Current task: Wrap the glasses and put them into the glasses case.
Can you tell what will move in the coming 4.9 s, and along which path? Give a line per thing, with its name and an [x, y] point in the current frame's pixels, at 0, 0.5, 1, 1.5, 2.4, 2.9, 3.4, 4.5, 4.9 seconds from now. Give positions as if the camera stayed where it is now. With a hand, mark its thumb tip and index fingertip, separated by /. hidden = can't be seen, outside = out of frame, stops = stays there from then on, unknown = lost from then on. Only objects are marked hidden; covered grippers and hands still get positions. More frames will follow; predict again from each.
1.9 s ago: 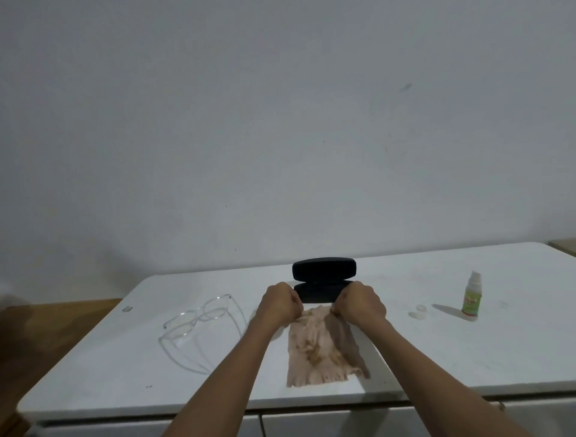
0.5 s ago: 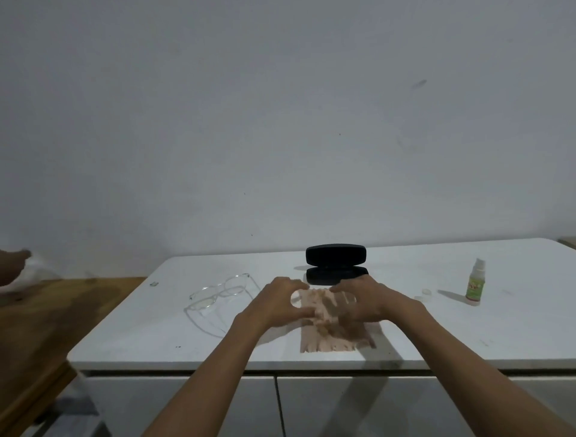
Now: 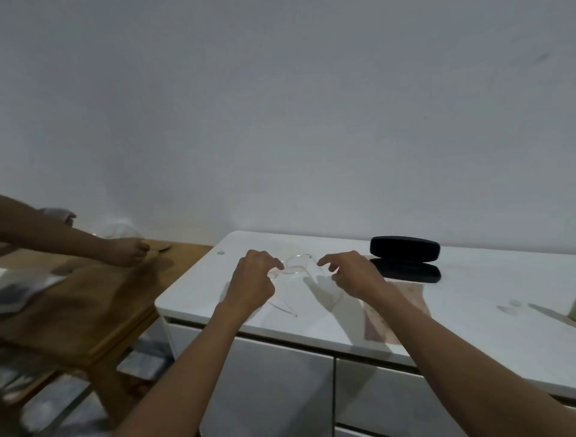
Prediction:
clear-framed glasses: [282, 274] [286, 274] [351, 280] [396, 302] stops
beige cleaning cloth: [396, 313] [396, 313] [396, 313] [396, 313] [396, 313] [398, 316] [399, 310] [397, 320] [402, 324]
left hand: [258, 281]/[279, 269] [258, 272]/[262, 267] [312, 263]/[322, 261] [363, 284]/[365, 280] [355, 281]/[362, 281] [368, 285]/[367, 284] [361, 278]/[366, 274] [341, 291]/[349, 290] [375, 343]/[377, 331]
right hand: [342, 276]/[320, 265] [331, 263]/[318, 259] [389, 255]/[385, 252] [440, 278]/[435, 273] [435, 292]/[431, 293] [421, 289]/[421, 289] [440, 288]/[422, 284] [457, 301]/[447, 301] [437, 351]/[431, 340]

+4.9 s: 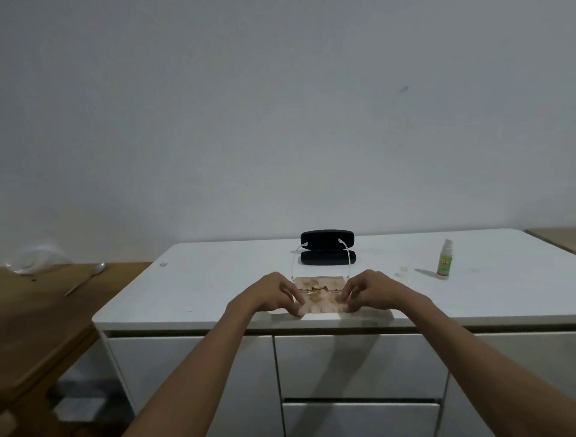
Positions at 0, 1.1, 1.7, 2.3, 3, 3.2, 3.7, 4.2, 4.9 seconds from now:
clear-framed glasses: [322, 286] [322, 286] [322, 286] [322, 281] [317, 284] [321, 281] [319, 280] [320, 280] [325, 260]
beige cleaning cloth: [322, 296] [319, 282] [320, 281] [320, 281] [320, 281] [321, 281] [320, 281] [320, 280] [325, 258]
left hand: [302, 314]/[303, 304] [293, 280]/[297, 281] [298, 278]/[292, 270] [295, 267]/[301, 262] [295, 275]/[301, 271] [310, 273]/[309, 264] [311, 292]/[311, 275] [311, 293]/[311, 278] [313, 270]/[315, 255]
right hand: [348, 311]/[344, 304] [343, 269]/[342, 268] [346, 264]/[349, 268] [349, 260]/[347, 256] [327, 272]/[322, 269] [333, 276]/[327, 266] [332, 290]/[329, 271] [335, 289]/[330, 272] [339, 267]/[334, 252]

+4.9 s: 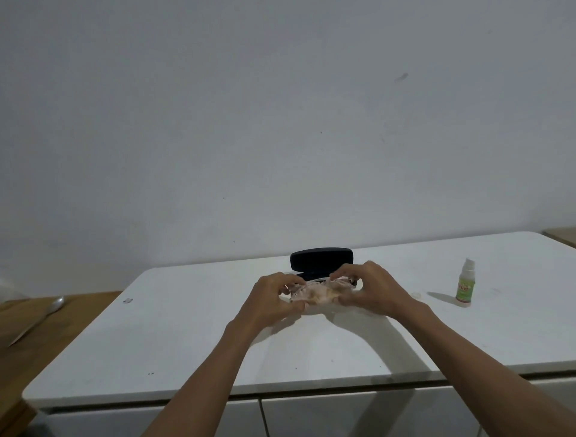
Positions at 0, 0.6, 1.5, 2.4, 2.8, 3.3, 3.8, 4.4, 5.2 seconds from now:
clear-framed glasses: [320, 289] [319, 272] stops
beige cleaning cloth: [320, 293] [318, 275] stops
left hand: [306, 307]/[308, 286] [308, 287]/[309, 269] [306, 282]/[306, 279] [301, 286]/[302, 285] [293, 283]/[301, 283] [297, 284]/[297, 286] [295, 284]/[298, 281] [290, 267]/[286, 273] [303, 256]/[303, 263]
right hand: [338, 300]/[331, 280] [336, 284]/[331, 267] [336, 275]/[336, 275] [348, 280]/[345, 282] [350, 280]/[346, 282] [346, 281]/[347, 278] [348, 282]/[348, 280] [351, 257]/[354, 260] [343, 252]/[343, 256]

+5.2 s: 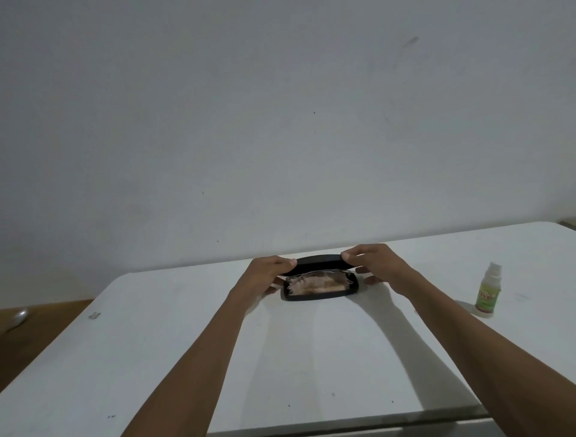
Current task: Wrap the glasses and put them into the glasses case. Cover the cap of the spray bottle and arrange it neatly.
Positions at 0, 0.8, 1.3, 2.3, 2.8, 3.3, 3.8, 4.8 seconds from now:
black glasses case: [320, 276] [319, 285] [310, 256] stops
small spray bottle with green label: [489, 290] [489, 290] [489, 290] [489, 290] [489, 290] [492, 315] [492, 288] [504, 288]
small clear bottle cap: [428, 308] [428, 308] [428, 308] [428, 308] [424, 305] [424, 301] [425, 287] [473, 251]
left hand: [296, 260]/[296, 267] [298, 301]/[294, 276] [291, 268]/[289, 251] [382, 285]/[375, 261] [445, 320]/[442, 299] [435, 312]/[436, 296] [437, 298]/[436, 285] [484, 257]/[477, 247]
right hand: [342, 254]/[342, 258] [343, 297]/[341, 280] [330, 263]/[329, 253] [411, 234]/[406, 214] [484, 282]/[484, 257] [471, 297]/[463, 296] [476, 291]/[481, 276] [479, 296]/[478, 280]

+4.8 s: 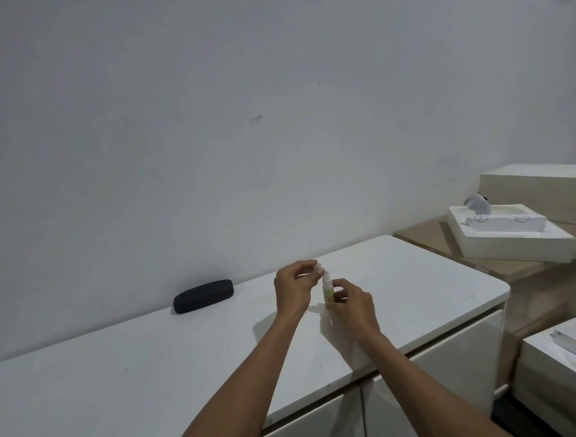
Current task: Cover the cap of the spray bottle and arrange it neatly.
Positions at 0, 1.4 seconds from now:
small spray bottle with green label: [328, 291] [271, 278]
small clear bottle cap: [320, 268] [278, 259]
left hand: [322, 271]/[318, 264] [234, 317]/[212, 309]
right hand: [329, 302]/[327, 289] [274, 283]/[277, 278]

